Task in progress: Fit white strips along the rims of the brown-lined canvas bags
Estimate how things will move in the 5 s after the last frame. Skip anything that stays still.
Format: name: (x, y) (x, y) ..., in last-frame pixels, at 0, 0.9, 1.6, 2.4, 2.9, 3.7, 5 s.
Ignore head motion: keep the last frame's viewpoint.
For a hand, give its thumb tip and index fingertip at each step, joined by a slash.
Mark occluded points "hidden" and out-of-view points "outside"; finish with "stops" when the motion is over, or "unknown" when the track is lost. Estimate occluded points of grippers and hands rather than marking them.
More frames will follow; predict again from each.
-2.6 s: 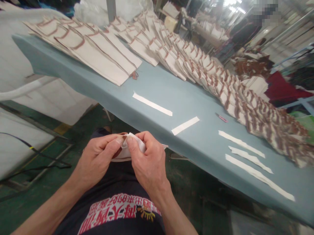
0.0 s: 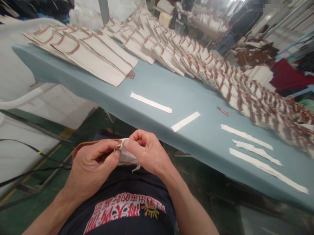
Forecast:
brown-lined canvas bag: (113, 153) (133, 182) (122, 167) (118, 180) (130, 180) (124, 174) (122, 180)
white fabric strip: (127, 148) (132, 177) (133, 169) (133, 216) (127, 209) (134, 184) (126, 193)
left hand: (117, 150)/(123, 155) (138, 150)/(128, 162) (129, 139)/(120, 151) unknown
right hand: (121, 142)/(129, 150) (124, 144)/(138, 155) (130, 193)/(147, 195) (102, 202)/(116, 150) (103, 173)/(143, 161) (133, 154)/(146, 159) (125, 154)/(128, 162)

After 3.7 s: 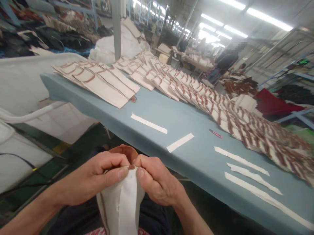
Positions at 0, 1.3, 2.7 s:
brown-lined canvas bag: (120, 193) (117, 200) (124, 201)
white fabric strip: (129, 204) (119, 214) (124, 223)
left hand: (130, 171)/(114, 185) (112, 174)/(123, 180) (128, 175)/(112, 188)
right hand: (131, 173)/(141, 179) (123, 173)/(125, 182) (134, 187)/(137, 194)

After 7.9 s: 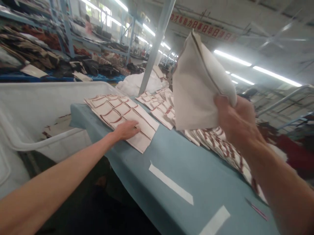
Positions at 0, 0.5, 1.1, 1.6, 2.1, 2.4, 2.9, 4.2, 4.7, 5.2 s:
brown-lined canvas bag: (157, 188) outside outside outside outside hidden outside outside outside outside
left hand: (142, 127)/(141, 122) (110, 180)/(133, 198) unknown

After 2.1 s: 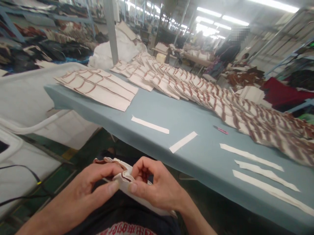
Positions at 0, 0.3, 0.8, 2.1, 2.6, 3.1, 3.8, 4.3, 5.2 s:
brown-lined canvas bag: (130, 183) (129, 195) (124, 189) (123, 198) (127, 193) (123, 166) (120, 156) (118, 151) (116, 181)
white fabric strip: (151, 125) (151, 125) (151, 125) (151, 125) (151, 125) (151, 125) (151, 125) (149, 124) (140, 174)
left hand: (120, 180)/(122, 187) (120, 177)/(120, 196) (122, 171)/(116, 186) (114, 180)/(102, 201) (119, 166)/(109, 191) (114, 155)/(117, 170) unknown
right hand: (113, 195)/(132, 181) (114, 192)/(131, 183) (118, 174)/(128, 180) (110, 175)/(113, 180) (117, 155)/(118, 161) (123, 173)/(125, 173) (134, 138)/(136, 141) (140, 122)/(139, 123) (135, 150)/(135, 174)

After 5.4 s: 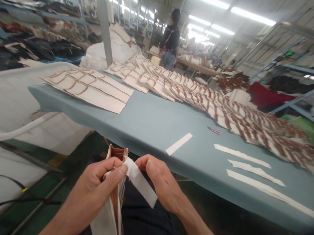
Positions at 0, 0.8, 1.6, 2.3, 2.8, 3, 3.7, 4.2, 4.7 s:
brown-lined canvas bag: (109, 199) (108, 210) (119, 214) (100, 215) (102, 212) (103, 211) (105, 209) (105, 196) (101, 204)
white fabric strip: (140, 181) (139, 188) (144, 157) (119, 175) (120, 173) (121, 175) (152, 206) (117, 201) (117, 207)
left hand: (127, 165)/(121, 185) (112, 167)/(117, 181) (144, 182)/(141, 197) (137, 192)/(127, 197) unknown
right hand: (140, 160)/(132, 179) (130, 165)/(135, 176) (144, 113)/(147, 118) (139, 149)/(137, 141) (114, 194)/(113, 185) (118, 185)/(122, 192) (145, 194)/(153, 202) (110, 189)/(120, 199) (108, 191)/(120, 202)

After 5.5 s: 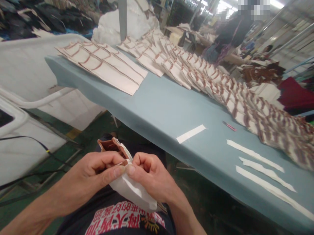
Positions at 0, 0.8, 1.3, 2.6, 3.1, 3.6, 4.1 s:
brown-lined canvas bag: (127, 178) (131, 181) (131, 176) (131, 184) (144, 172) (139, 177) (132, 192)
white fabric strip: (138, 187) (150, 197) (144, 196) (139, 215) (139, 198) (141, 204) (132, 214)
left hand: (126, 167)/(120, 183) (131, 164)/(130, 177) (136, 168)/(130, 180) (132, 166)/(132, 184) unknown
right hand: (113, 172)/(136, 176) (132, 161)/(133, 181) (127, 180)/(139, 177) (105, 196)/(122, 166) (145, 145)/(157, 179) (136, 172)/(156, 183) (127, 193)/(141, 198)

